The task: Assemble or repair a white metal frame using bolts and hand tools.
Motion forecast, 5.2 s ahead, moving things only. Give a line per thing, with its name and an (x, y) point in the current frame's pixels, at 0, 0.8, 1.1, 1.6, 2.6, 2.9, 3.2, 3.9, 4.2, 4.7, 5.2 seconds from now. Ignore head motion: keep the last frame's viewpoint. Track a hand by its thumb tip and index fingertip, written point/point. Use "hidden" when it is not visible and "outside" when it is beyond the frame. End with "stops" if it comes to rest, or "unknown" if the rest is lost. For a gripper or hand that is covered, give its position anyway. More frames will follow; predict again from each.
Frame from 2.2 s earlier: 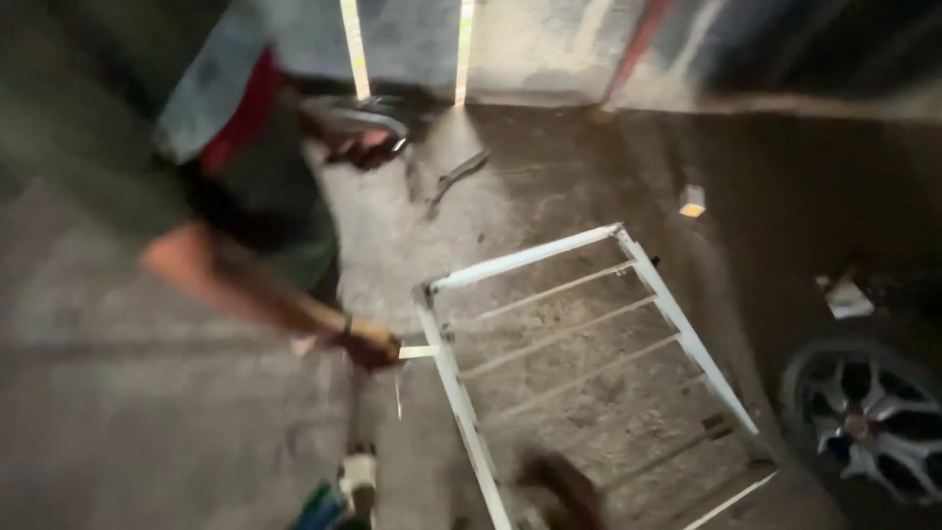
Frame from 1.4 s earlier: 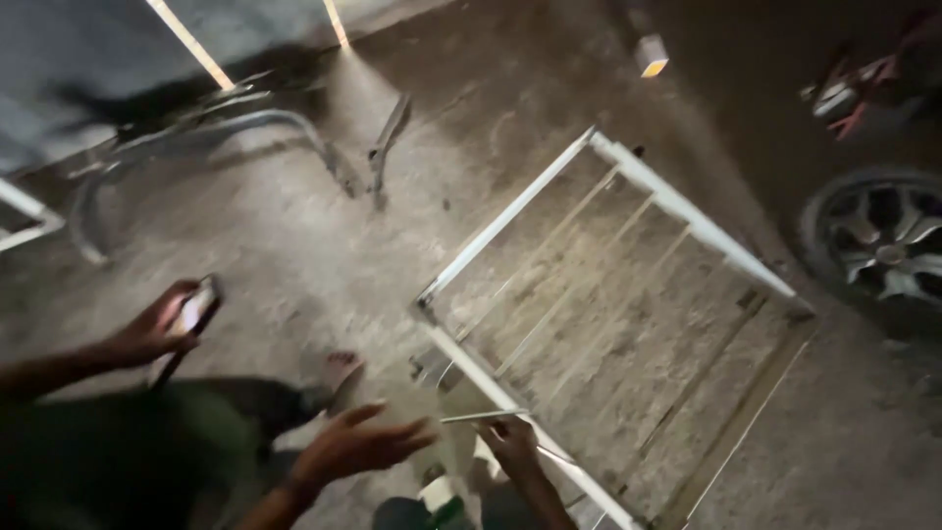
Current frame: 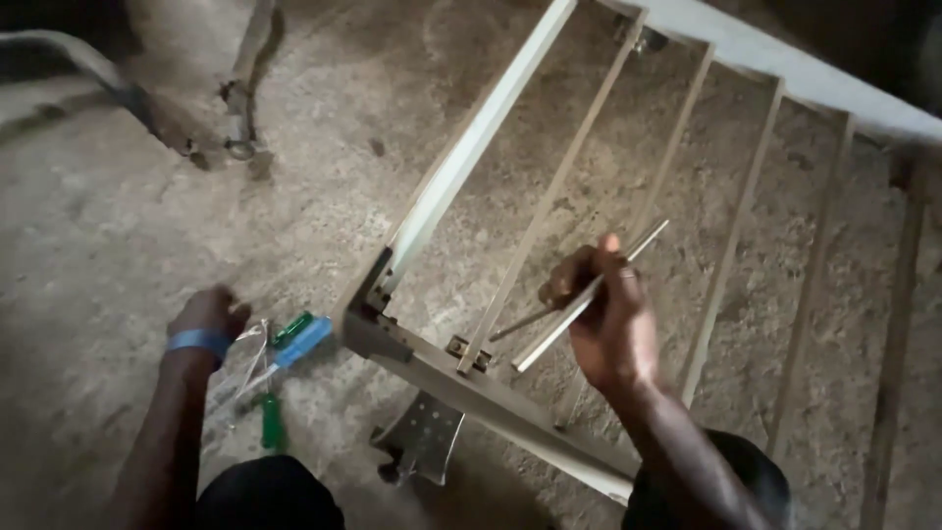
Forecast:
metal T-handle socket wrench: (586, 299) (552, 321) (550, 326) (555, 334) (553, 364) (548, 349) (548, 350) (543, 364) (522, 373) (532, 353) (503, 382)
left hand: (257, 320)/(241, 320) (522, 356)/(536, 334) (520, 351)/(534, 338) (526, 356)/(528, 347) (509, 363)/(523, 342) (550, 442)/(599, 333) (582, 431)/(593, 394) (564, 412)/(535, 397) (566, 390)/(531, 398) (561, 396)/(533, 398) (623, 467)/(571, 454)
right hand: (613, 244)/(587, 289) (584, 269)/(548, 323) (575, 278)/(548, 332) (561, 286)/(548, 338) (575, 295)/(562, 359) (487, 291)/(479, 323) (378, 256)/(405, 259) (622, 220)/(596, 230) (585, 210)/(564, 238) (570, 218)/(549, 257) (432, 257)/(416, 249)

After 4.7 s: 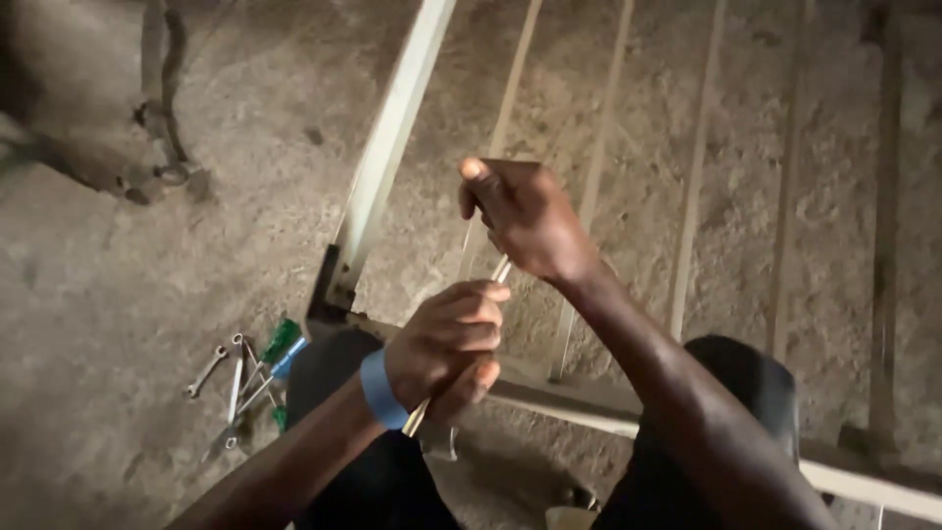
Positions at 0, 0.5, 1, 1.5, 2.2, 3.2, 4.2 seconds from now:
metal T-handle socket wrench: (478, 309) (463, 347) (446, 334) (454, 323) (482, 323) (468, 328) (484, 300)
left hand: (494, 357)/(473, 363) (573, 409)/(524, 407) (552, 361)/(538, 343) (517, 341)/(514, 317) (543, 358)/(563, 416) (476, 341)/(497, 313) (481, 307)/(499, 298)
right hand: (470, 161)/(468, 207) (328, 246)/(318, 237) (446, 280)/(429, 259) (561, 313)/(552, 269) (386, 222)/(382, 202) (454, 439)/(443, 418) (488, 289)/(440, 260)

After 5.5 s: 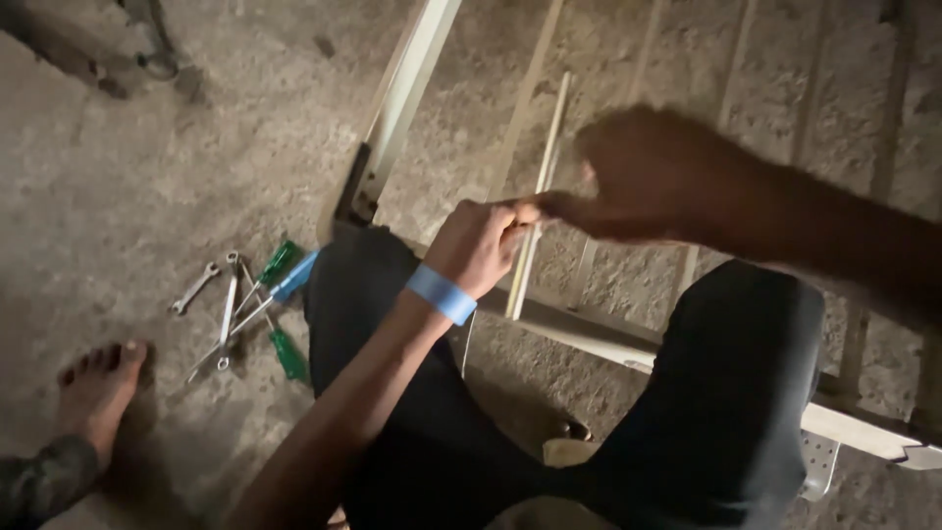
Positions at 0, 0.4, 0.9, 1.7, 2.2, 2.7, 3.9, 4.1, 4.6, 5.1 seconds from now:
metal T-handle socket wrench: (540, 196) (537, 202) (546, 188) (542, 199) (537, 200) (470, 199) (539, 235) (557, 220) (564, 209) (559, 205)
left hand: (527, 227)/(523, 223) (528, 228)/(526, 221) (534, 223)/(525, 222) (524, 232)/(518, 222) (529, 230)/(518, 228) (483, 220)/(471, 220) (539, 236)/(531, 238) (542, 236)/(552, 229) (559, 242)/(557, 240) (538, 240)/(542, 237)
right hand: (550, 204)/(609, 164) (562, 220)/(500, 202) (537, 219)/(581, 189) (565, 228)/(516, 216) (545, 237)/(553, 206) (519, 208)/(516, 172) (579, 231)/(552, 197) (603, 222)/(567, 191) (576, 225)/(570, 207) (579, 238)/(560, 180)

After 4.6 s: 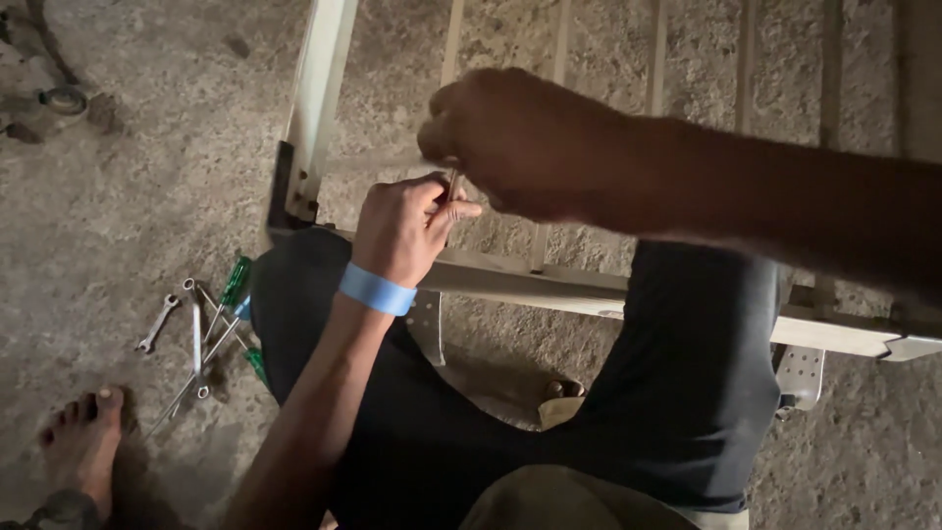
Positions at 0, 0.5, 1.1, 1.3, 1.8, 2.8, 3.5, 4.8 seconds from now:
metal T-handle socket wrench: (453, 169) (448, 167) (456, 172) (453, 172) (461, 178) (445, 169) (433, 183) (419, 184)
left hand: (464, 205)/(463, 204) (449, 208)/(455, 204) (453, 218)/(461, 210) (451, 210)/(453, 211) (463, 210)/(456, 214) (467, 214)/(463, 210) (460, 213)/(448, 209) (439, 190)/(447, 201)
right hand: (458, 183)/(451, 166) (460, 196)/(418, 138) (483, 198)/(413, 204) (478, 224)/(412, 144) (478, 176)/(437, 170) (440, 199)/(409, 156) (472, 217)/(426, 207) (447, 202)/(390, 199)

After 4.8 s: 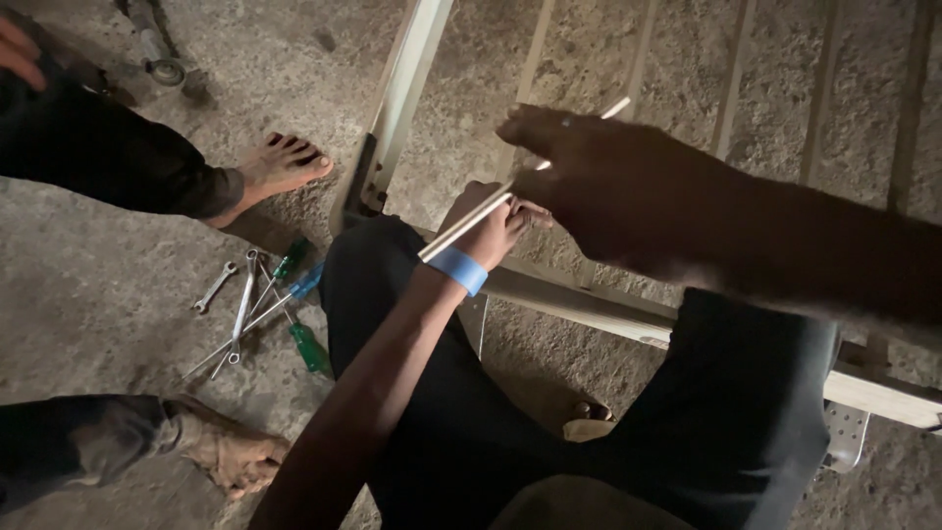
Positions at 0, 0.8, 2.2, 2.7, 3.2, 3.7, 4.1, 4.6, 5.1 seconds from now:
metal T-handle socket wrench: (515, 185) (522, 191) (546, 192) (536, 196) (504, 187) (582, 189) (565, 172) (578, 194) (560, 179)
left hand: (521, 196)/(525, 208) (537, 217)/(523, 206) (540, 226)/(526, 219) (519, 223)/(528, 214) (522, 227)/(525, 209) (570, 202)/(568, 195) (556, 200)/(547, 195) (561, 215)/(559, 202) (551, 202)/(560, 200)
right hand: (561, 201)/(511, 189) (551, 205)/(533, 179) (538, 227)/(524, 157) (544, 208)/(537, 162) (546, 187)/(529, 141) (605, 197)/(580, 159) (572, 190)/(576, 159) (571, 164)/(551, 167) (569, 179)/(546, 172)

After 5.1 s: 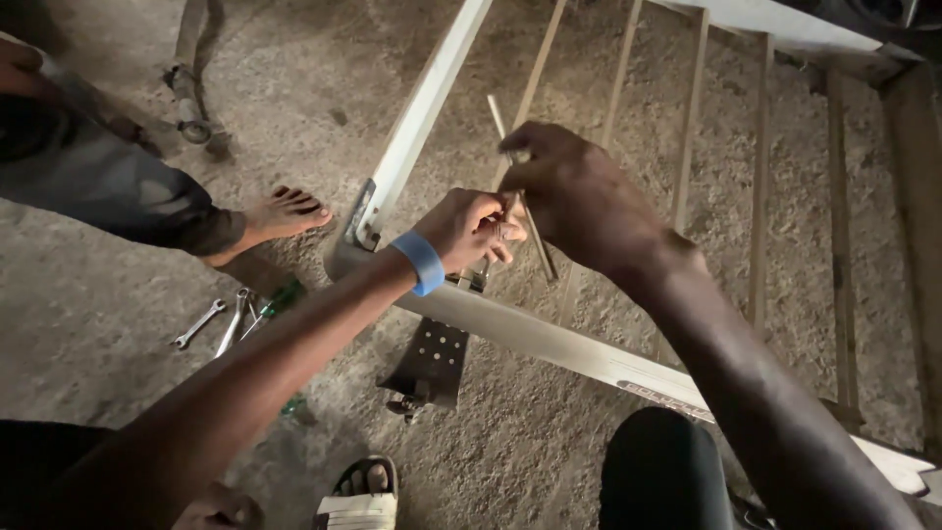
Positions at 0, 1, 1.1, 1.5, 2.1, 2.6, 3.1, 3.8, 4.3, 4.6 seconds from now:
metal T-handle socket wrench: (520, 199) (519, 188) (525, 183) (531, 201) (514, 153) (480, 183) (480, 184) (484, 188) (473, 178) (476, 183)
left hand: (514, 227)/(524, 226) (521, 227)/(520, 228) (519, 228)/(523, 229) (524, 235)/(514, 228) (505, 195)/(508, 200) (472, 202)/(487, 203) (472, 212)/(485, 214) (478, 219)/(487, 222) (473, 216)/(488, 220) (469, 221)/(484, 225)
right hand: (524, 189)/(504, 186) (674, 186)/(654, 180) (676, 231)/(657, 228) (623, 286)/(617, 272) (535, 278)/(532, 267) (481, 281)/(491, 278) stops

